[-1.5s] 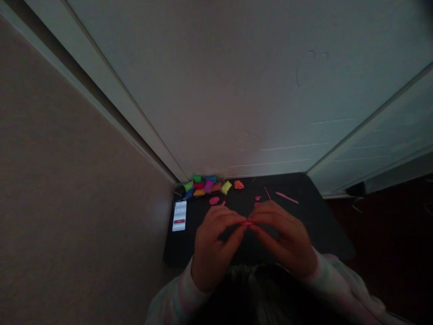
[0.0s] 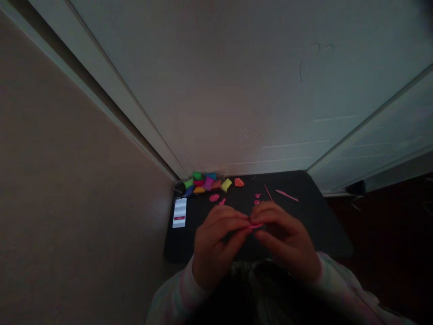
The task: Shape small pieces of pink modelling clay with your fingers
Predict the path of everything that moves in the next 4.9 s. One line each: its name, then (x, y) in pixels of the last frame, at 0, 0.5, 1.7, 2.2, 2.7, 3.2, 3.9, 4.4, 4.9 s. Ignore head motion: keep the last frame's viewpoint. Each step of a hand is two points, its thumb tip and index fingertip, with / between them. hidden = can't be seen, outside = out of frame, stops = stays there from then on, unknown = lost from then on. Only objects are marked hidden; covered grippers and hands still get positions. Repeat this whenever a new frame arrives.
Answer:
flattened piece of pink clay: (254, 227) (255, 225) (234, 214) (244, 249) (252, 291) (245, 227) (244, 189) (259, 223) (271, 223)
left hand: (250, 230)/(254, 228) (248, 228)/(251, 227) (234, 216)/(236, 215) (242, 252)/(243, 250) (249, 292)/(248, 291) (244, 228)/(248, 227) (236, 193)/(242, 190) (243, 222)/(246, 215) (255, 219)/(265, 223)
right hand: (254, 233)/(250, 228) (256, 229)/(253, 222) (237, 215)/(236, 216) (244, 252)/(244, 251) (253, 297)/(253, 294) (248, 227)/(246, 227) (248, 193)/(243, 191) (271, 224)/(266, 231) (272, 225)/(268, 228)

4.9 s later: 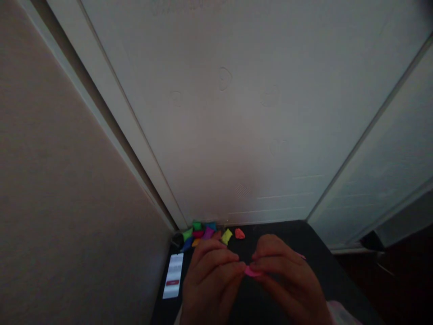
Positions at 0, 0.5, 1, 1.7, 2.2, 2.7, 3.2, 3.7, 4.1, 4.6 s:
flattened piece of pink clay: (252, 272) (259, 278) (259, 287) (235, 248) stops
left hand: (242, 268)/(248, 271) (250, 277)/(252, 278) (252, 286)/(249, 289) (232, 253)/(231, 254) (234, 253)/(235, 255) (232, 251)/(236, 256) (234, 248)/(237, 255) (234, 248)/(238, 254) (235, 247)/(240, 252) (234, 245)/(239, 250)
right hand: (256, 274)/(249, 274) (259, 281)/(255, 278) (260, 281)/(258, 277) (248, 271)/(246, 243) (238, 255)/(235, 246) (236, 258)/(230, 247) (238, 255)/(233, 244) (238, 256)/(232, 249) (238, 253)/(234, 248) (238, 252)/(235, 246)

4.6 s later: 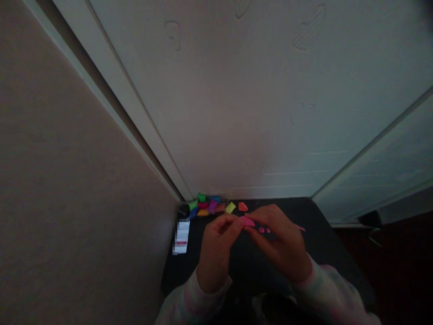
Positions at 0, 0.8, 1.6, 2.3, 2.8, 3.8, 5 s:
flattened piece of pink clay: (247, 222) (246, 219) (248, 226) (247, 229) (249, 225) (246, 229) (248, 239)
left hand: (243, 219)/(248, 223) (242, 216)/(245, 224) (244, 224)/(246, 230) (241, 222)/(244, 239) (243, 229)/(245, 229) (243, 234)/(245, 227) (247, 243)/(249, 239)
right hand: (247, 225)/(245, 220) (249, 223)/(243, 216) (250, 227)/(249, 231) (250, 231)/(247, 232) (252, 227)/(250, 229) (249, 230)/(247, 232) (250, 240)/(247, 239)

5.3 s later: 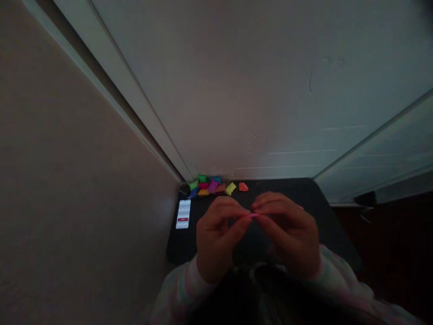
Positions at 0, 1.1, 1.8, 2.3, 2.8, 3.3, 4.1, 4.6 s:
flattened piece of pink clay: (254, 216) (254, 217) (254, 214) (252, 212) (250, 211) (249, 212) (246, 210) (246, 210)
left hand: (250, 219)/(251, 216) (249, 222)/(254, 219) (248, 219)/(253, 215) (246, 216)/(250, 216) (247, 215)/(252, 212) (246, 214)/(250, 214) (243, 212)/(245, 208) (242, 213)/(245, 212)

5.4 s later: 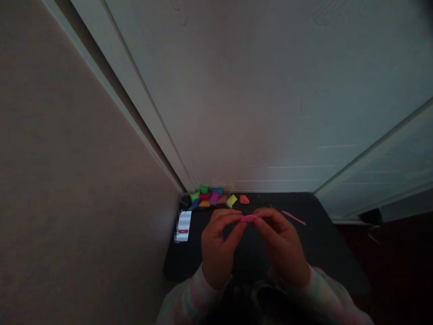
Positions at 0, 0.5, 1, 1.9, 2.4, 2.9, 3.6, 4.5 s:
flattened piece of pink clay: (249, 218) (246, 215) (246, 217) (247, 222) (252, 247) (260, 268) (263, 272) (256, 242)
left hand: (244, 222)/(245, 219) (239, 220)/(240, 215) (236, 219)/(241, 214) (240, 225)/(243, 223) (238, 245)/(242, 245) unknown
right hand: (252, 221)/(253, 219) (248, 219)/(247, 214) (246, 221)/(244, 215) (251, 224)/(247, 222) (259, 242)/(257, 246) (270, 265)/(265, 267) (270, 268)/(265, 274) (262, 238)/(253, 235)

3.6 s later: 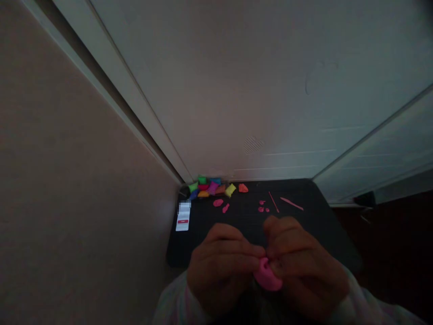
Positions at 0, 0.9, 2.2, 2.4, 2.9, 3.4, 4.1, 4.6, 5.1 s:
flattened piece of pink clay: (268, 275) (259, 239) (246, 224) (248, 224) (246, 226) (245, 226) (246, 228) (244, 225) (247, 222)
left hand: (258, 272)/(262, 266) (254, 250)/(254, 230) (247, 223)/(245, 218) (249, 224)/(246, 217) (248, 225)/(245, 219) (248, 224)/(244, 223) (248, 223)/(245, 223) (245, 221)/(243, 219) (247, 221)/(245, 217)
right hand: (276, 271)/(271, 278) (266, 234)/(256, 232) (253, 226)/(249, 219) (254, 224)/(251, 223) (253, 227)/(247, 221) (254, 227)/(245, 221) (251, 228)/(245, 223) (251, 226)/(245, 219) (255, 221)/(248, 223)

